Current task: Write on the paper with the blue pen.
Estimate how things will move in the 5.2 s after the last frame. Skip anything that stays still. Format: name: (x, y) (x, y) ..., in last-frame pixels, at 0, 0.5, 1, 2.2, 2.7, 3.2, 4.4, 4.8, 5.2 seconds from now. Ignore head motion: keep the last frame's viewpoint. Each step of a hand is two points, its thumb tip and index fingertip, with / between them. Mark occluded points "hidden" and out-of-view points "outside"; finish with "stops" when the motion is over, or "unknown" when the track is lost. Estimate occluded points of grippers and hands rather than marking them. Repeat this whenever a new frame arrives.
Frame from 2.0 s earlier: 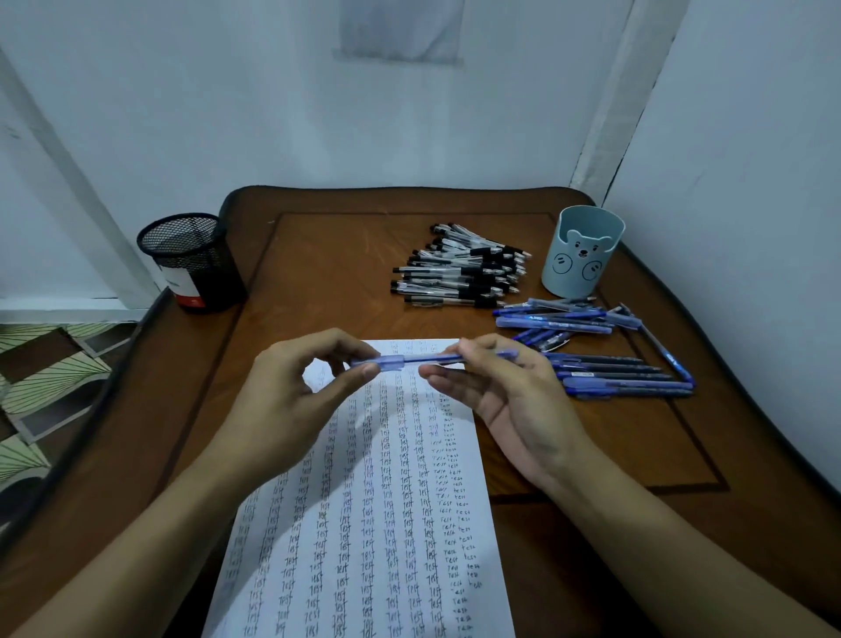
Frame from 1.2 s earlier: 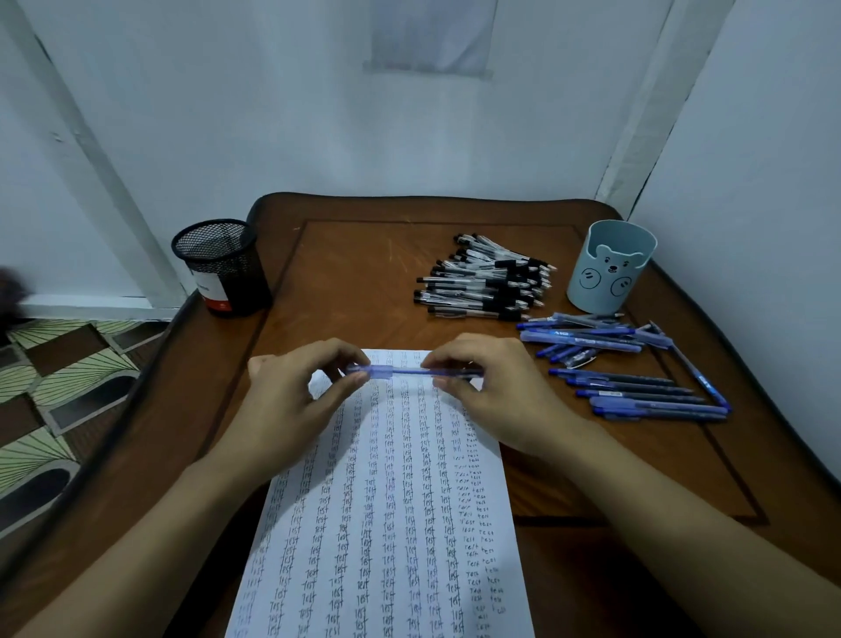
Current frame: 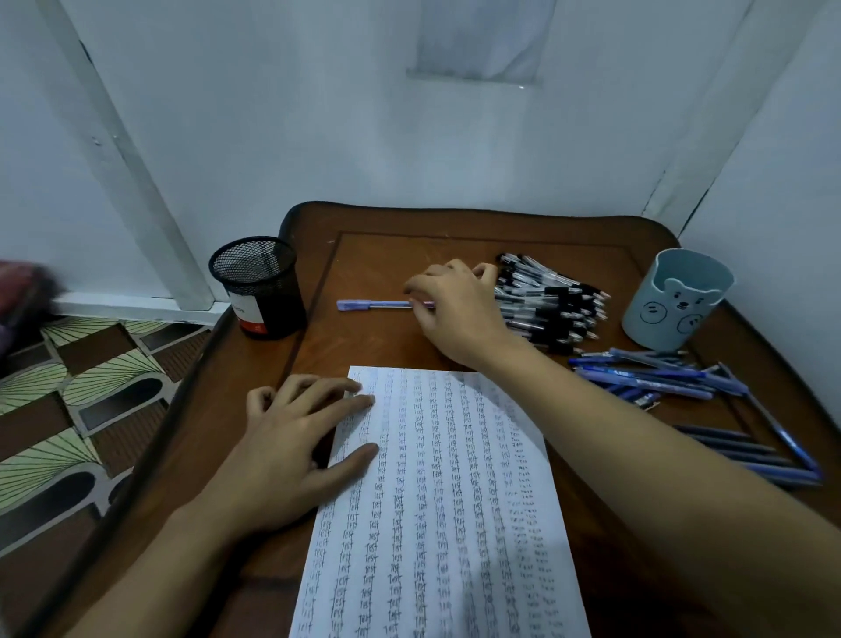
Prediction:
light blue capped pen: (647, 383) (647, 383) (628, 380) (497, 497) (595, 445) (597, 464) (564, 367) (558, 360) (558, 362)
translucent blue pen cap: (611, 388) (611, 388) (605, 378) (461, 493) (467, 485) (450, 469) (438, 495) stops
left hand: (375, 446)/(377, 398) (391, 478)/(403, 429) (400, 511)/(408, 446) (458, 487)/(448, 492) (457, 486)/(446, 492) (441, 474)/(438, 471) (440, 519)/(444, 437) stops
right hand: (414, 293)/(405, 291) (610, 376)/(595, 358) (616, 370)/(603, 360) (492, 482)/(511, 482) (585, 410)/(567, 400) (587, 415)/(591, 372) (504, 387)/(513, 383) (504, 384)/(515, 382) (502, 384)/(520, 384)

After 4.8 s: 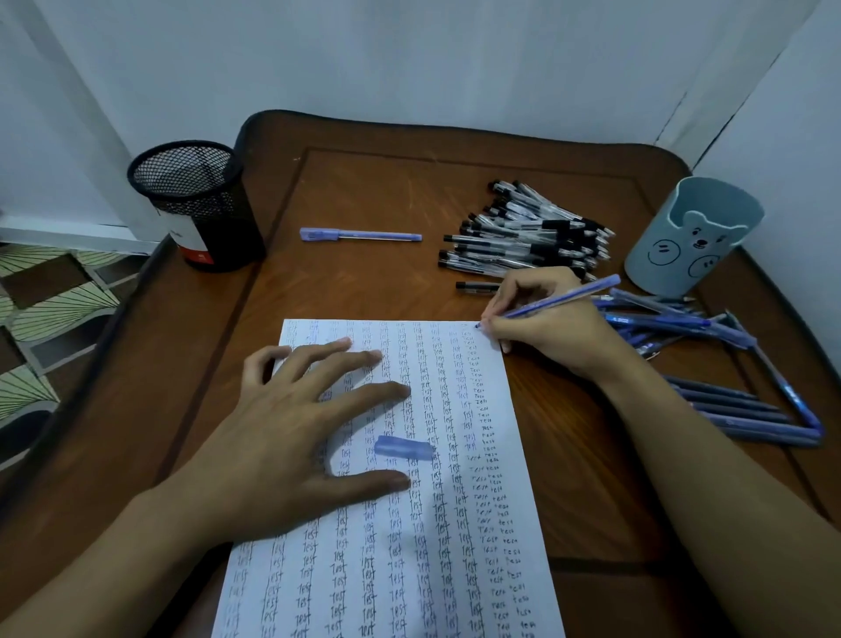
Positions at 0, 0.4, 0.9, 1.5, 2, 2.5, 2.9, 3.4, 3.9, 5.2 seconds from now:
light blue capped pen: (551, 301) (551, 303) (550, 301) (553, 300) (554, 302) (559, 296) (589, 297) (577, 436) (551, 442) (547, 440)
translucent blue pen cap: (405, 449) (405, 449) (405, 449) (405, 449) (405, 449) (405, 449) (405, 449) (404, 442) (428, 435) (424, 465)
left hand: (408, 477)/(413, 381) (408, 478)/(413, 381) (406, 478)/(412, 384) (408, 477)/(414, 382) (408, 476)/(414, 381) (405, 474)/(410, 384) (418, 470)/(422, 383) (407, 455)/(405, 432) (412, 441)/(421, 421) (401, 464)/(418, 454)
right hand: (486, 327)/(499, 326) (484, 328)/(504, 328) (486, 327)/(505, 327) (488, 328)/(508, 328) (485, 326)/(506, 325) (486, 321)/(513, 322) (535, 256)/(524, 298) (533, 400)/(506, 421) (543, 427)/(538, 435) (547, 426)/(529, 427)

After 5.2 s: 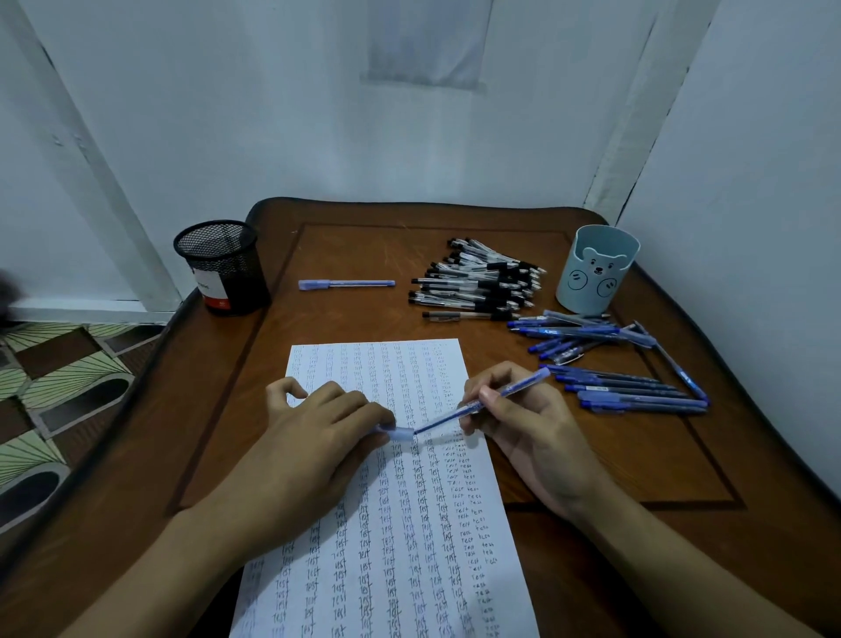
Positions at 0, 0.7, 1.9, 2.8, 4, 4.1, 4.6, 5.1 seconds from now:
light blue capped pen: (482, 403) (485, 402) (437, 420) (369, 298) (349, 292) stops
translucent blue pen cap: (397, 433) (382, 413) (392, 419) (330, 298) (315, 290) stops
left hand: (377, 424)/(392, 425) (374, 424)/(388, 386) (383, 422)/(397, 413) (323, 400)/(327, 381) (333, 410)/(339, 369) (335, 412)/(340, 369) (335, 413)/(343, 375) (335, 433)/(338, 392)
right hand: (480, 391)/(470, 396) (485, 392)/(479, 394) (435, 428)/(440, 417) (404, 302)/(397, 294) (496, 318)/(491, 312) (537, 322)/(531, 311) (546, 326)/(537, 321) (555, 263)/(509, 322)

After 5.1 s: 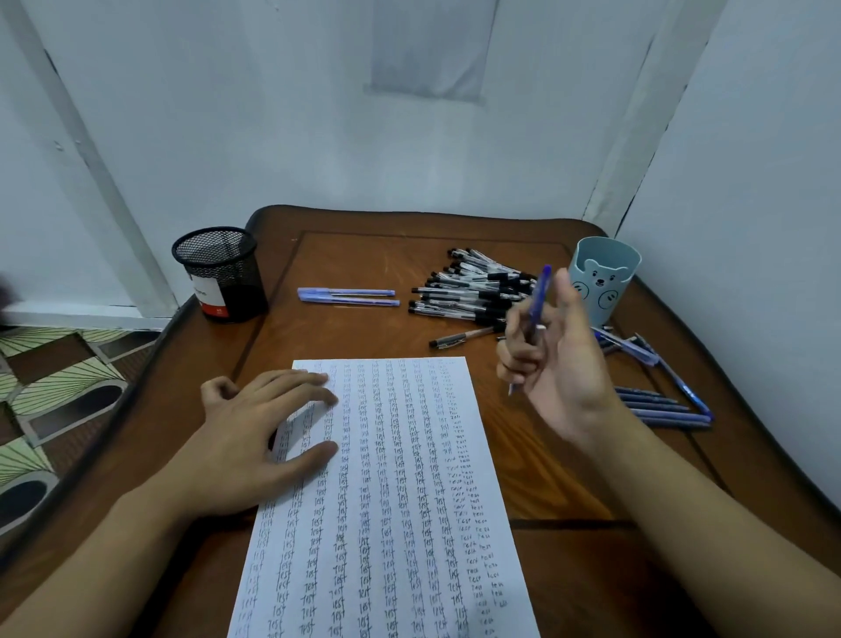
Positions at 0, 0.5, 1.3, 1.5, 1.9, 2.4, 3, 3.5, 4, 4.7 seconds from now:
dark blue retractable pen: (532, 326) (542, 373) (515, 356) (520, 357) (518, 360) (519, 362) (522, 359) (525, 357) (530, 354) (500, 337)
handwritten sheet of paper: (384, 502) (389, 522) stops
left hand: (332, 445)/(336, 403) (338, 466)/(345, 422) (337, 466)/(348, 419) (338, 465)/(348, 421) (338, 465)/(348, 421) (338, 467)/(347, 421) (339, 469)/(347, 422) (338, 468)/(346, 421) (339, 467)/(348, 421) (335, 437)/(348, 406)
right hand: (559, 274)/(511, 333) (585, 319)/(566, 377) (474, 348)/(472, 375) (471, 389)/(482, 383) (467, 393)/(485, 389) (469, 394)/(486, 390) (474, 395)/(495, 388) (471, 388)/(497, 384) (474, 378)/(497, 378) (487, 305)/(479, 325)

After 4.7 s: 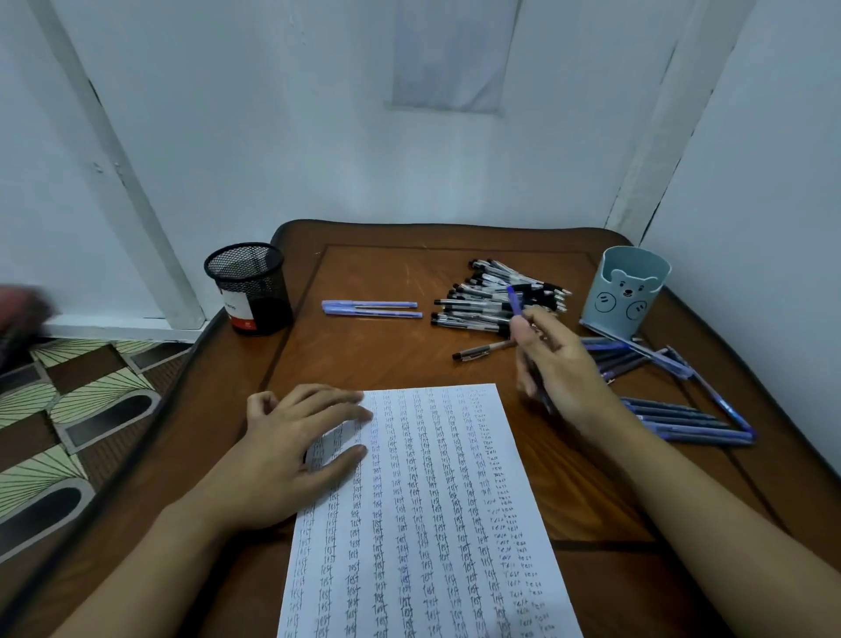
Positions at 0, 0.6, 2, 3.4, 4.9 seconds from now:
dark blue retractable pen: (530, 350) (374, 316) (370, 311) stops
black-capped clear pen: (491, 349) hidden (484, 332) (489, 338) (489, 338)
left hand: (362, 450)/(373, 419) (355, 432)/(362, 414) (357, 440)/(370, 413) (357, 437)/(372, 411) (358, 448)/(373, 415)
right hand: (513, 317)/(505, 337) (397, 314)/(388, 315) (486, 347)/(478, 332) (532, 349)/(525, 343) (490, 379)/(492, 382)

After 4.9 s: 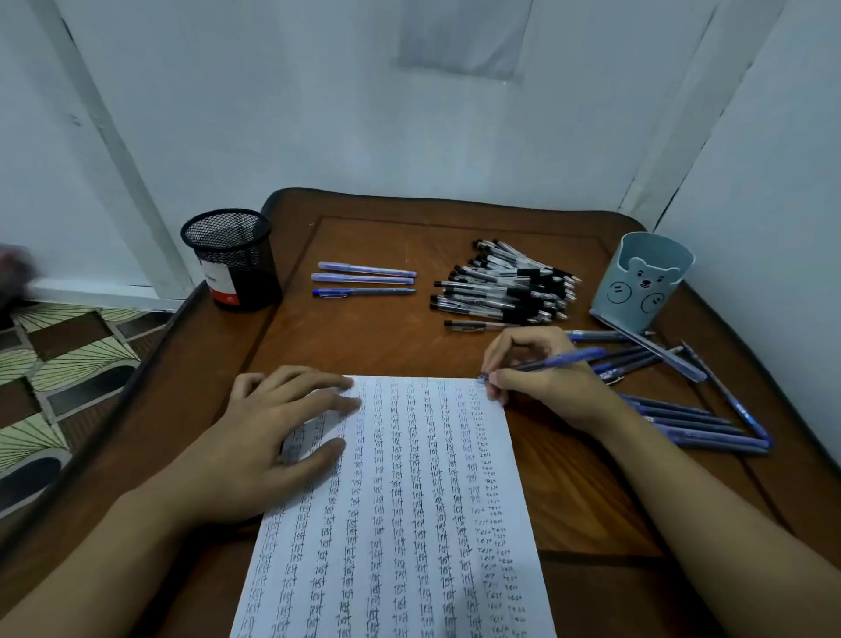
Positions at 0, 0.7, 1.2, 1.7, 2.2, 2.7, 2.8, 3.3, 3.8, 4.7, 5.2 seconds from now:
dark blue retractable pen: (543, 364) (546, 360) (550, 358) (551, 356) (554, 355) (551, 351) (558, 350) (536, 348) (470, 309) (352, 277) (365, 274)
left hand: (343, 443)/(362, 406) (342, 445)/(361, 407) (342, 446)/(362, 407) (341, 444)/(362, 407) (343, 444)/(359, 407) (342, 444)/(360, 407) (344, 445)/(360, 408) (343, 443)/(363, 405) (337, 435)/(354, 404) (339, 435)/(345, 395) (338, 426)/(354, 396)
right hand: (490, 371)/(493, 374) (486, 391)/(503, 389) (490, 390)/(511, 387) (490, 389)/(513, 385) (490, 385)/(516, 385) (488, 380)/(520, 380) (494, 374)/(522, 375) (520, 303)/(511, 333) (454, 312)/(459, 331) (364, 271)/(363, 272) (507, 317)/(502, 307)

